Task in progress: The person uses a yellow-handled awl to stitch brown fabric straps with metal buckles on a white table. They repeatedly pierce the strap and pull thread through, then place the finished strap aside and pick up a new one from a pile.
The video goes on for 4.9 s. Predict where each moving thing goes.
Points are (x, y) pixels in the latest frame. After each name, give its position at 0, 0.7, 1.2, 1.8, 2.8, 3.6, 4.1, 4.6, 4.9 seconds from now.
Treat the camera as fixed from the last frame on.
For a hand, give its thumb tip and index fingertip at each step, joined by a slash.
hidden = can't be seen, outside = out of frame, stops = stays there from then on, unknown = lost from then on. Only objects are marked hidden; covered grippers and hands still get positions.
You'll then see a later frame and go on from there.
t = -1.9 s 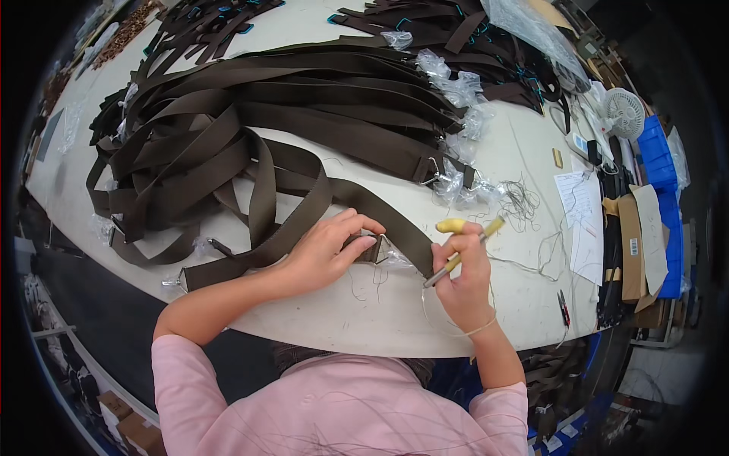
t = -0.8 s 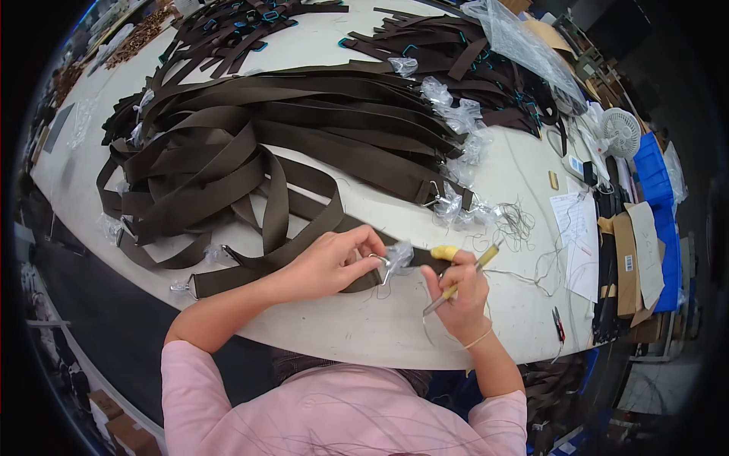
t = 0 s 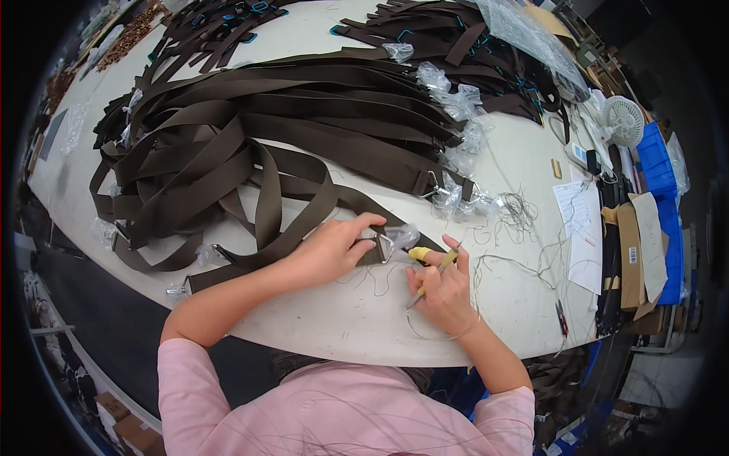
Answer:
yellow-handled awl: (434, 277) (432, 268) (498, 260) (440, 223) (440, 246) (498, 232) (423, 275) (407, 275) (415, 265)
brown strap with metal buckle: (369, 251) (370, 250) (378, 247) (383, 240) (354, 256) (369, 270) (371, 266) (371, 274) (359, 253)
left hand: (372, 249)/(378, 226) (368, 258)/(376, 243) (386, 261)/(383, 230) (393, 250)/(381, 221) (386, 250)/(373, 239) (367, 287)/(385, 254) (359, 285)/(373, 255) (356, 275)/(365, 247) (351, 288)/(360, 270)
right hand: (414, 266)/(424, 274) (414, 263)/(421, 269) (497, 283)/(470, 258) (425, 194)/(422, 232) (433, 216)/(423, 254) (498, 215)/(469, 216) (409, 283)/(410, 275) (399, 288)/(397, 279) (396, 275)/(399, 267)

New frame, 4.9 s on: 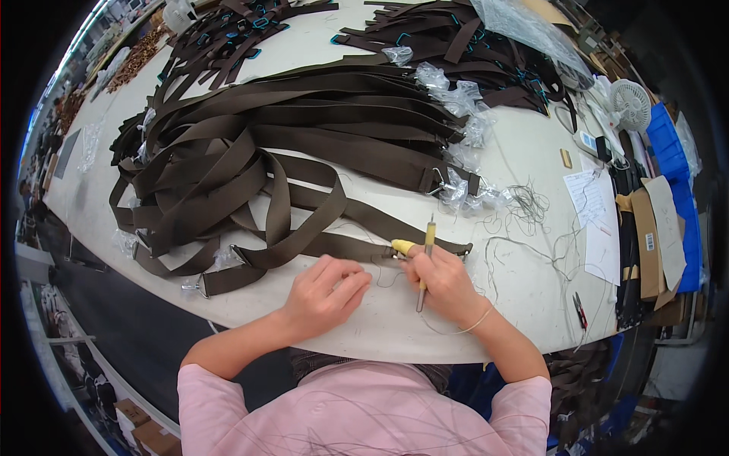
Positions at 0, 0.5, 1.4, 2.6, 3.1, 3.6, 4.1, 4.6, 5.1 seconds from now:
yellow-handled awl: (426, 262) (432, 279) (444, 289) (428, 295) (437, 290) (436, 294) (431, 300) (423, 294) (426, 297)
brown strap with metal buckle: (370, 252) (367, 249) (377, 256) (379, 267) (379, 255) (381, 256) (378, 265) (379, 274) (383, 278)
left hand: (363, 286)/(370, 267) (394, 272)/(397, 267) (396, 276)/(400, 275) (373, 299)/(373, 292) (397, 286)/(393, 277) (386, 284)/(384, 276) (383, 296)/(385, 289) (367, 293)/(368, 290) (367, 289)/(368, 284)
right hand: (408, 272)/(410, 264) (405, 277)/(421, 286) (412, 280)/(424, 292) (410, 292)/(420, 298) (409, 285)/(425, 297) (407, 289)/(424, 299) (408, 294)/(419, 301) (407, 302)/(418, 303) (412, 303)/(414, 302)

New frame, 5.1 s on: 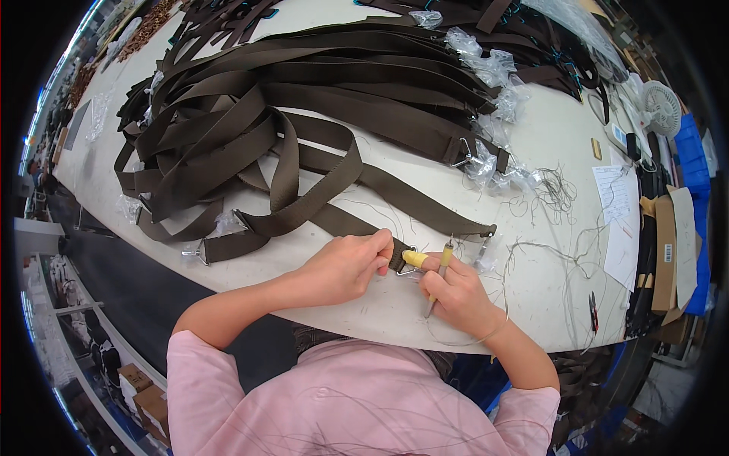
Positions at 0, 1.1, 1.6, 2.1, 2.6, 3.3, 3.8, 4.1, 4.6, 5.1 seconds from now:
yellow-handled awl: (440, 277) (464, 248) (455, 251) (454, 252) (455, 251) (458, 252) (464, 242) (461, 242) (466, 243) (459, 245)
brown strap with metal buckle: (395, 253) (409, 251) stops
left hand: (377, 264)/(379, 258) (399, 258)/(401, 252) (399, 256)/(401, 250) (400, 252)/(401, 248) (401, 245)/(397, 244) (390, 233)/(396, 232) (402, 252)/(396, 236) (395, 246)/(395, 243) (393, 261)/(398, 251) (397, 252)/(396, 241)
right hand: (425, 282)/(427, 282) (468, 215)/(446, 253) (441, 223)/(432, 256) (442, 223)/(432, 255) (443, 222)/(432, 257) (456, 218)/(443, 253) (461, 209)/(443, 250) (458, 211)/(440, 248) (465, 211)/(445, 250) (453, 215)/(436, 251)

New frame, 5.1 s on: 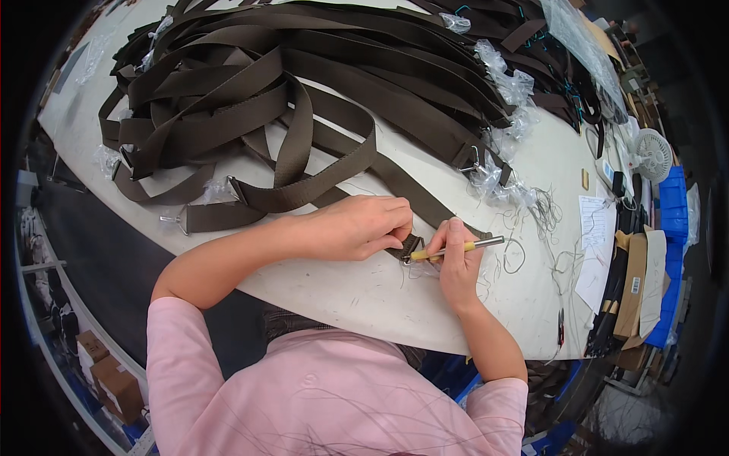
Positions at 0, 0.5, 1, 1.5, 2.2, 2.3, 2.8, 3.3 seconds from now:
yellow-handled awl: (456, 249) (455, 247) (462, 246) (457, 246) (455, 246) (456, 246) (453, 248) (478, 243)
left hand: (394, 247)/(396, 235) (400, 232)/(394, 226) (401, 246)/(388, 239) (394, 244)/(389, 242) (394, 242)/(386, 241) (393, 242)/(386, 241) (394, 243)/(386, 241) (395, 235)/(388, 231)
right hand: (455, 219)/(431, 251) (460, 217)/(435, 250) (469, 215)/(442, 250) (459, 215)/(434, 248) (456, 215)/(433, 248) (457, 215)/(433, 248) (451, 217)/(426, 248) (491, 212)/(459, 242)

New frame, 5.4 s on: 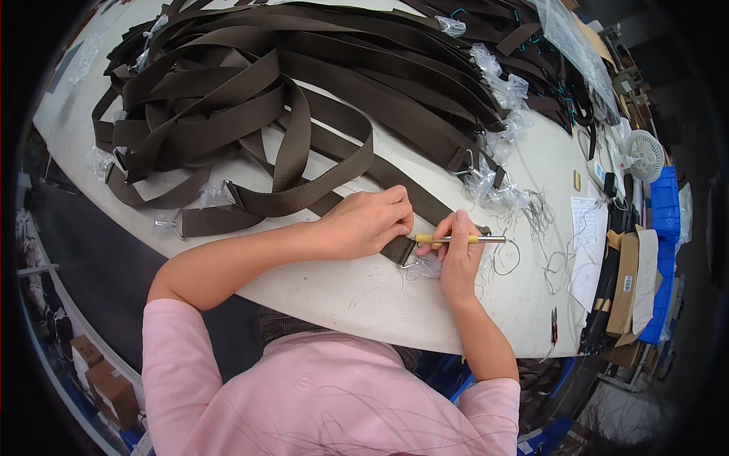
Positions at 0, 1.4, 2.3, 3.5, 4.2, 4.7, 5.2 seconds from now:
yellow-handled awl: (458, 238) (428, 255) (440, 243) (460, 233) (448, 231) (471, 234) (454, 234)
brown strap with metal buckle: (398, 249) (378, 233) (386, 241) (384, 243) (383, 244) (384, 244) (379, 249)
left hand: (401, 231)/(401, 228) (357, 244)/(363, 232) (372, 246)/(373, 241) (397, 225)/(389, 219) (396, 223)/(387, 219) (388, 220)/(385, 214) (394, 228)/(382, 219)
right hand: (463, 212)/(437, 236) (408, 258)/(414, 253) (438, 210)/(415, 245) (471, 205)/(442, 232) (450, 202)/(425, 227) (484, 206)/(451, 232) (469, 206)/(435, 235)

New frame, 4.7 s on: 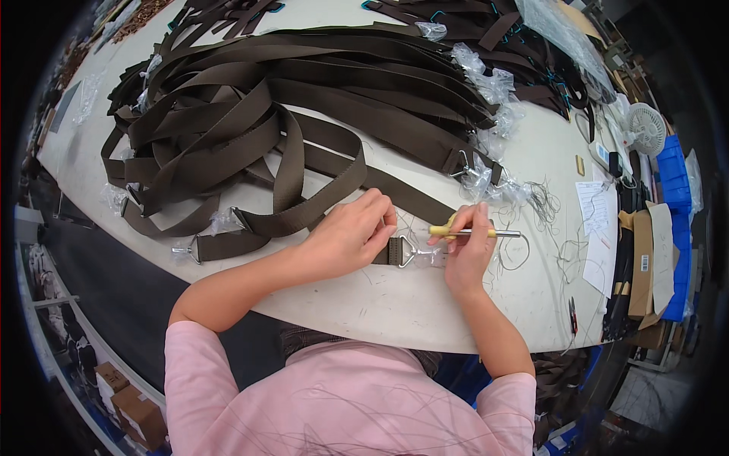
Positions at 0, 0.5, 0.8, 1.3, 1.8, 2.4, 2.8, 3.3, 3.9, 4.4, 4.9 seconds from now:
yellow-handled awl: (473, 233) (456, 235) (448, 235) (451, 236) (444, 237) (446, 235) (448, 234) (446, 237) (441, 236) (441, 237) (451, 236)
left hand: (390, 228)/(387, 222) (398, 235)/(386, 228) (395, 232)/(384, 229) (382, 242)/(391, 240) (377, 244)/(386, 237) (380, 240)/(386, 236) (376, 241)/(386, 234) (355, 272)/(366, 262) (356, 273)/(363, 264) (357, 273)/(363, 264) (363, 276)/(367, 263)
right hand: (482, 203)/(453, 232) (467, 205)/(438, 237) (447, 206)/(423, 234) (457, 207)/(429, 238) (442, 208)/(421, 237) (443, 207)/(422, 236) (451, 205)/(426, 235) (440, 209)/(423, 241) (434, 208)/(417, 238) (433, 209)/(417, 238) (453, 207)/(431, 238)

